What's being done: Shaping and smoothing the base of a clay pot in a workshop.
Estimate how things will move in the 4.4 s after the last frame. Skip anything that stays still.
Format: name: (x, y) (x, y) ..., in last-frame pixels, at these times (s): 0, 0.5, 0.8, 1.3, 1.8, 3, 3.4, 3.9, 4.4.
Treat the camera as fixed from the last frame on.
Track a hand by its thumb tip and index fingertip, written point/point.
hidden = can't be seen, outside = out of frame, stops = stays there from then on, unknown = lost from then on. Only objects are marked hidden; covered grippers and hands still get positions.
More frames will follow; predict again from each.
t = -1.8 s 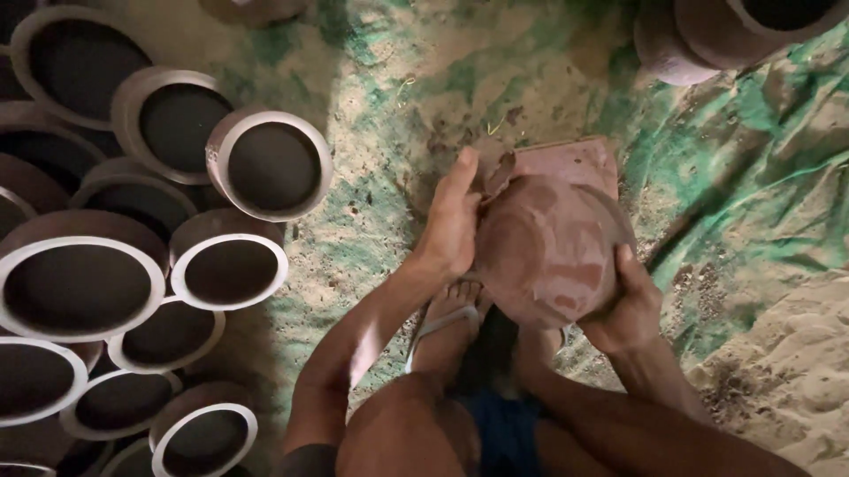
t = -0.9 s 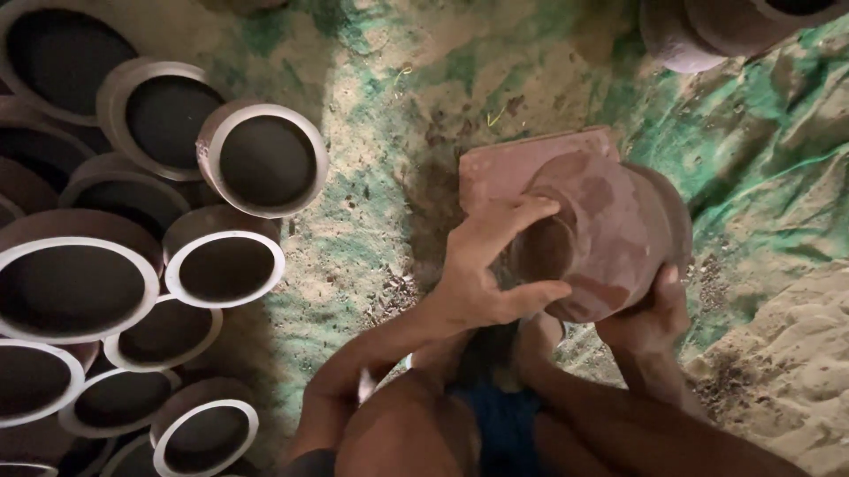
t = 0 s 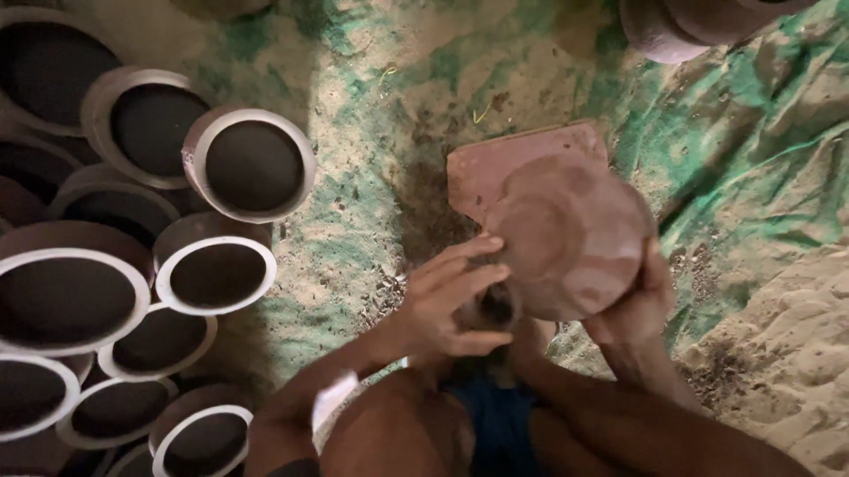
reddish-brown clay pot: (570, 236) (571, 231) (577, 232) (586, 233) (585, 227) (589, 229) (592, 244) (595, 239) (617, 238)
metal ring scraper: (488, 305) (480, 184) (522, 267) (504, 267) (533, 291) (519, 279) (467, 202) (492, 234) (528, 257)
left hand: (503, 336)/(495, 263) (458, 190)/(494, 170) (519, 315)/(520, 225) (517, 316)/(510, 226) (554, 322)/(535, 244) (543, 319)/(515, 236) (449, 217)/(483, 189) (502, 265)/(498, 200) (557, 293)/(529, 210)
right hand: (655, 244)/(601, 200) (662, 238)/(615, 198) (654, 233)/(612, 198) (670, 242)/(622, 195) (668, 234)/(621, 192) (668, 256)/(626, 213) (659, 275)/(624, 237) (659, 270)/(623, 212) (685, 294)/(638, 237)

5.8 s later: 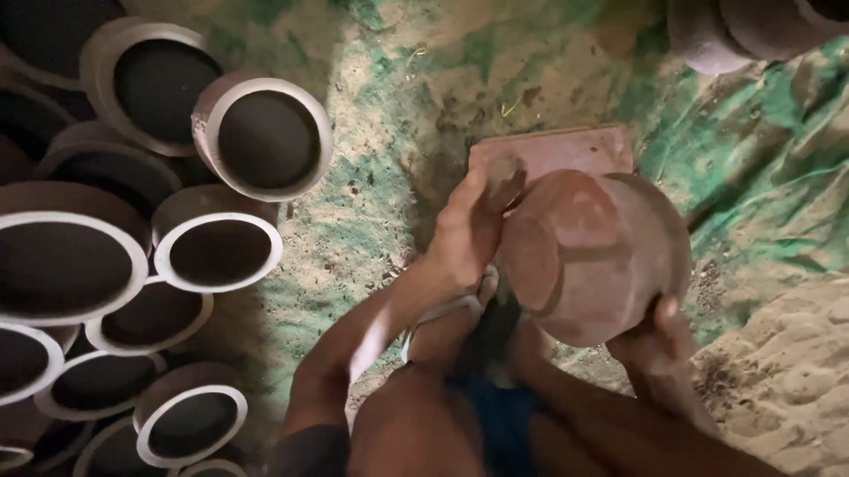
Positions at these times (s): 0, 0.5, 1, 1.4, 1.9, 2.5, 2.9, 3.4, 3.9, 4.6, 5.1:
reddish-brown clay pot: (596, 256) (593, 241) (638, 228) (643, 235) (633, 244) (621, 244) (637, 230) (654, 235) (634, 243) (599, 244) (633, 235)
metal ring scraper: (503, 182) (518, 178) (521, 234) (577, 260) (546, 303) (515, 196) (498, 223) (575, 265) (551, 304) (500, 196) (479, 208)
left hand: (472, 174)/(512, 157) (485, 160)/(538, 155) (534, 253)/(533, 190) (601, 306)/(589, 211) (568, 333)/(566, 262) (486, 186)/(527, 176) (499, 234)/(517, 190) (602, 316)/(592, 212) (568, 336)/(570, 261) (492, 193)/(518, 175) (499, 219)/(477, 169)
right hand: (674, 286)/(625, 231) (695, 215)/(631, 207) (720, 271)/(669, 223) (699, 292)/(681, 268) (721, 267)/(672, 229) (765, 256)/(673, 203) (707, 273)/(687, 234) (724, 295)/(669, 250) (737, 265)/(682, 210) (707, 245)/(656, 200) (715, 280)/(675, 216)

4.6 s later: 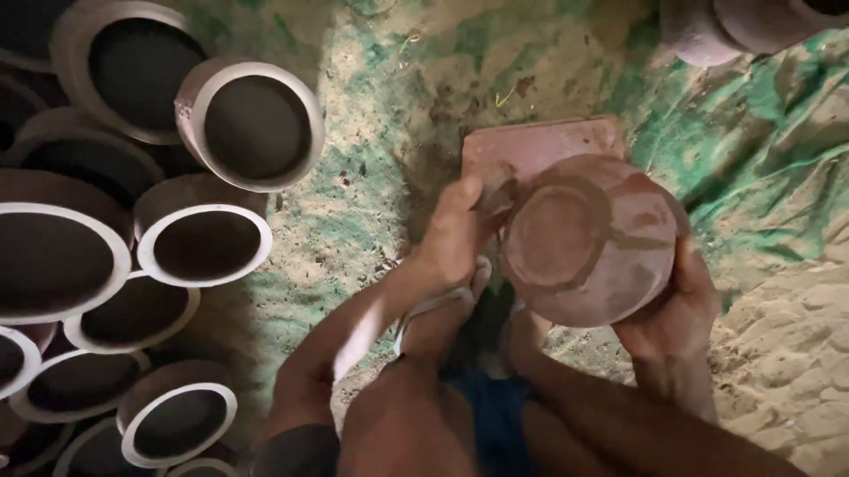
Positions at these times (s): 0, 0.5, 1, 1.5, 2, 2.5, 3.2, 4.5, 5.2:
reddish-brown clay pot: (593, 240) (627, 232) (636, 233) (630, 239) (601, 244) (590, 240) (606, 231) (597, 253) (618, 248)
metal ring scraper: (494, 192) (472, 204) (555, 245) (567, 270) (537, 299) (493, 280) (500, 195) (478, 275) (567, 267)
left hand: (486, 189)/(511, 170) (492, 215)/(470, 163) (569, 289)/(560, 206) (591, 317)/(575, 220) (556, 330)/(549, 260) (508, 311)/(505, 251) (476, 191)/(503, 175) (493, 308)/(499, 245) (590, 325)/(588, 235)
right hand: (700, 242)/(649, 196) (708, 278)/(668, 212) (710, 281)/(663, 238) (704, 286)/(660, 232) (688, 262)/(641, 212) (685, 239)/(629, 204) (692, 257)/(652, 198) (700, 242)/(652, 210) (703, 266)/(640, 220)

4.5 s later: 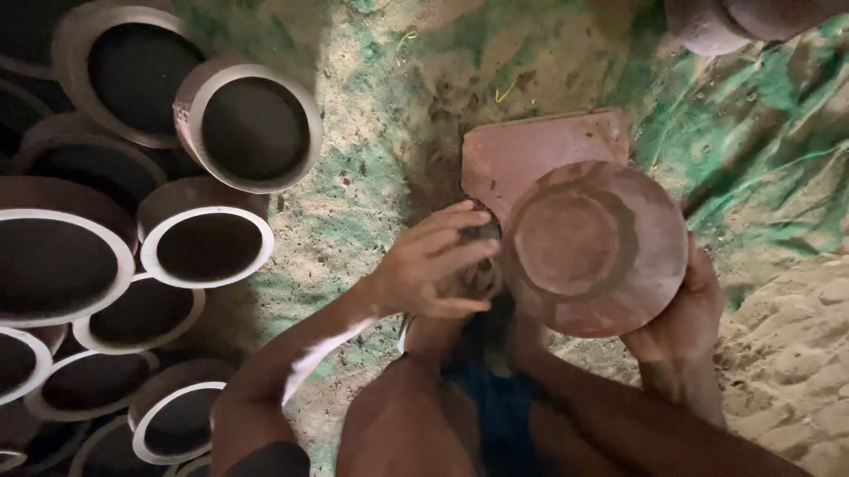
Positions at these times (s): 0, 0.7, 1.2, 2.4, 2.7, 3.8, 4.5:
reddish-brown clay pot: (596, 249) (616, 244) (572, 239) (591, 238) (593, 238) (591, 228) (615, 227)
metal ring scraper: (475, 270) (563, 261) (483, 188) (520, 294) (470, 262) (523, 304) (555, 259)
left hand: (491, 303)/(496, 240) (587, 320)/(584, 229) (468, 178)/(498, 170) (537, 328)/(534, 254) (486, 292)/(480, 226) (541, 330)/(539, 262) (574, 310)/(562, 220)
right hand: (699, 237)/(652, 205) (702, 261)/(639, 215) (677, 228)/(629, 190) (681, 241)/(642, 188) (696, 237)/(647, 198) (689, 226)/(646, 195) (648, 286)/(655, 248)

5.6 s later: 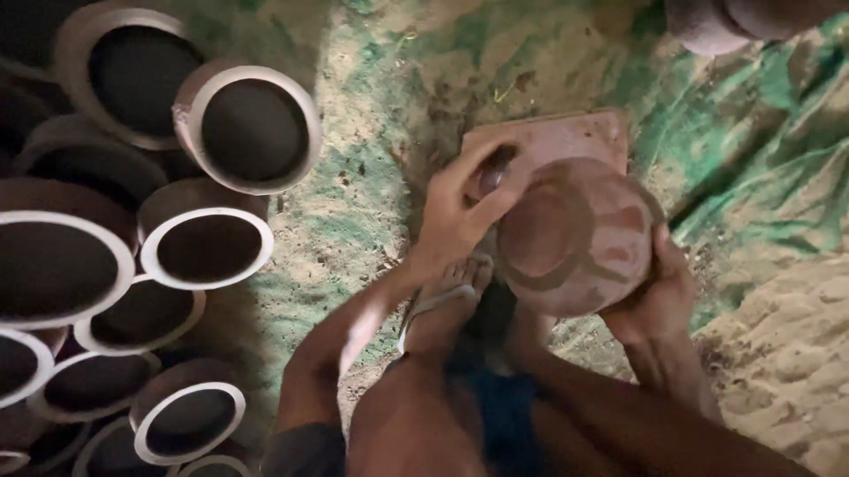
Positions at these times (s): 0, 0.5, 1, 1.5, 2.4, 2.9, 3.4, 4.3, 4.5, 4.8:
reddish-brown clay pot: (578, 236) (593, 233) (609, 228) (585, 241) (603, 231) (617, 231) (622, 233) (591, 238) (580, 246) (592, 230)
metal ring scraper: (494, 172) (540, 289) (551, 237) (520, 173) (544, 290) (560, 224) (562, 228) (501, 168) (558, 157) (515, 293)
left hand: (531, 207)/(510, 142) (556, 328)/(548, 251) (565, 276)/(557, 196) (495, 160)/(524, 158) (556, 327)/(548, 253) (580, 259)/(569, 180) (575, 259)/(562, 181) (470, 169)/(511, 147) (520, 178)/(553, 124) (533, 318)/(524, 246)
right hand: (662, 226)/(620, 200) (675, 236)/(630, 195) (663, 273)/(614, 233) (655, 273)/(607, 239) (686, 239)/(642, 194) (675, 272)/(636, 227) (694, 263)/(649, 210) (657, 266)/(613, 221) (650, 246)/(601, 209) (685, 224)/(638, 190)

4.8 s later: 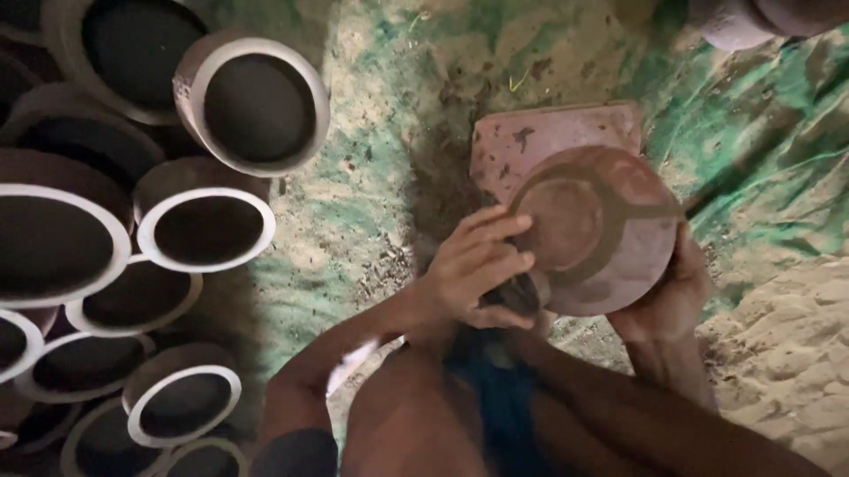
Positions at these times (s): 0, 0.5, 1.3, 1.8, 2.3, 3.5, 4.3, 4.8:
reddish-brown clay pot: (594, 231) (616, 235) (633, 209) (613, 179) (300, 81) outside outside outside
metal ring scraper: (517, 291) (567, 268) (454, 230) (374, 279) (330, 272) (299, 236) (334, 233) (328, 230)
left hand: (534, 318)/(529, 245) (583, 314)/(582, 220) (466, 256)/(457, 201) (392, 288)/(344, 224) (347, 285)/(315, 246) (296, 245)/(280, 206) (279, 222)/(298, 210) (268, 220)/(297, 215)
right hand: (689, 228)/(642, 192) (688, 255)/(640, 205) (545, 272)/(547, 279) (633, 166)/(656, 173) (338, 129)/(413, 110) outside outside outside

